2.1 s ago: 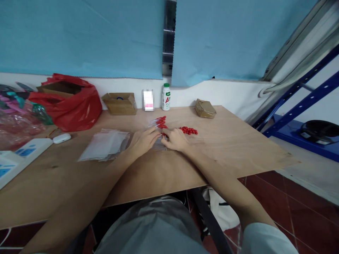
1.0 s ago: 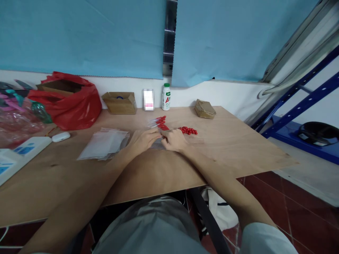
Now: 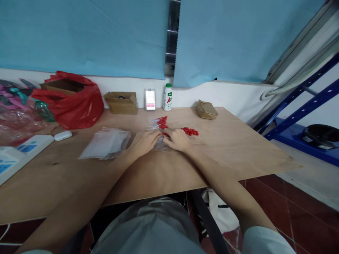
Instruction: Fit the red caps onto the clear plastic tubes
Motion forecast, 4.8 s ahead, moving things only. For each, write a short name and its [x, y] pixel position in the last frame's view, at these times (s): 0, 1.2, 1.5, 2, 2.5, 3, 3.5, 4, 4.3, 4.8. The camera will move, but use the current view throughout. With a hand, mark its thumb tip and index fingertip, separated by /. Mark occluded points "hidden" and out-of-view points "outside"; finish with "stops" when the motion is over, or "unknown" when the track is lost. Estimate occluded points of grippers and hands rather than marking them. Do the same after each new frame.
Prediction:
red cap: [165, 134] [165, 136] [164, 137] [164, 132] [164, 133] [168, 135] [194, 114] [198, 121] [199, 124] hidden
left hand: [159, 136]/[161, 136] [160, 137]/[161, 137] [161, 138]/[162, 139] [159, 134]/[158, 138] [162, 137]/[163, 137] [164, 137]/[161, 144] [159, 134]/[159, 134] [162, 137]/[162, 138] stops
right hand: [164, 137]/[164, 136] [165, 137]/[164, 137] [165, 139]/[165, 140] [163, 134]/[163, 133] [166, 136]/[164, 137] [168, 135]/[169, 140] [193, 117]/[193, 108] [196, 123]/[196, 121] [195, 126]/[197, 129] [196, 127]/[195, 127]

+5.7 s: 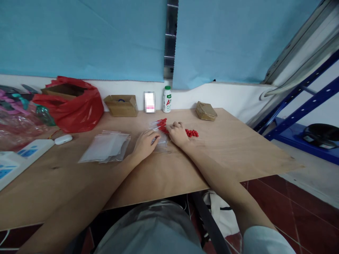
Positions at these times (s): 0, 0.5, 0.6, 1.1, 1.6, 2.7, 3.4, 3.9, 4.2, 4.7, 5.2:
red cap: hidden hidden hidden [162, 133] [163, 132] [165, 135] [165, 139] [164, 140] [164, 135] [164, 137] [164, 138]
left hand: [159, 137]/[160, 138] [158, 134]/[159, 128] [158, 135]/[160, 132] [158, 136]/[158, 136] [158, 136]/[158, 137] [159, 139]/[160, 140] [159, 140]/[163, 141] [159, 140]/[161, 141] [159, 137]/[159, 137] [159, 139]/[161, 139] [159, 139]/[161, 140]
right hand: [171, 131]/[168, 130] [167, 131]/[163, 129] [165, 132]/[161, 131] [161, 136]/[160, 133] [163, 134]/[163, 134] [163, 138]/[162, 135] [165, 140]/[164, 141] [163, 141]/[162, 141] [163, 137]/[163, 135] [163, 138]/[163, 138] [164, 140]/[163, 141]

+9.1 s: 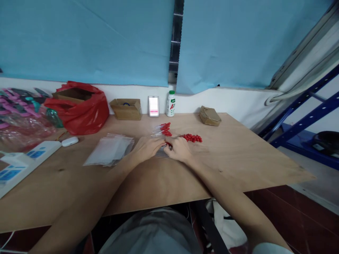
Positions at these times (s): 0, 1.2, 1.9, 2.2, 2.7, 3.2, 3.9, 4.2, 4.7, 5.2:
red cap: [168, 144] [166, 139] [167, 143] [168, 140] [168, 135] [157, 131] [159, 137] [160, 139] [161, 143] [159, 140]
left hand: [163, 144]/[161, 147] [160, 140]/[160, 143] [163, 143]/[163, 145] [164, 144]/[162, 147] [161, 137]/[164, 136] [161, 136]/[162, 128] [157, 141]/[159, 142] [157, 143]/[160, 144] [159, 144]/[163, 145] [159, 134]/[161, 138]
right hand: [167, 146]/[166, 147] [165, 142]/[164, 141] [167, 145]/[165, 146] [168, 145]/[166, 147] [168, 135]/[172, 125] [164, 139]/[163, 144] [164, 142]/[167, 140] [164, 143]/[166, 142] [164, 144]/[165, 144] [168, 142]/[169, 144]

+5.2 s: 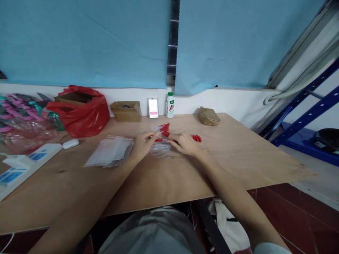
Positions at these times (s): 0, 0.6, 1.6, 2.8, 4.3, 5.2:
left hand: [158, 134]/[160, 138] [156, 135]/[162, 137] [160, 139]/[161, 139] [161, 137]/[162, 136] [157, 141]/[162, 144] [160, 141]/[164, 142]

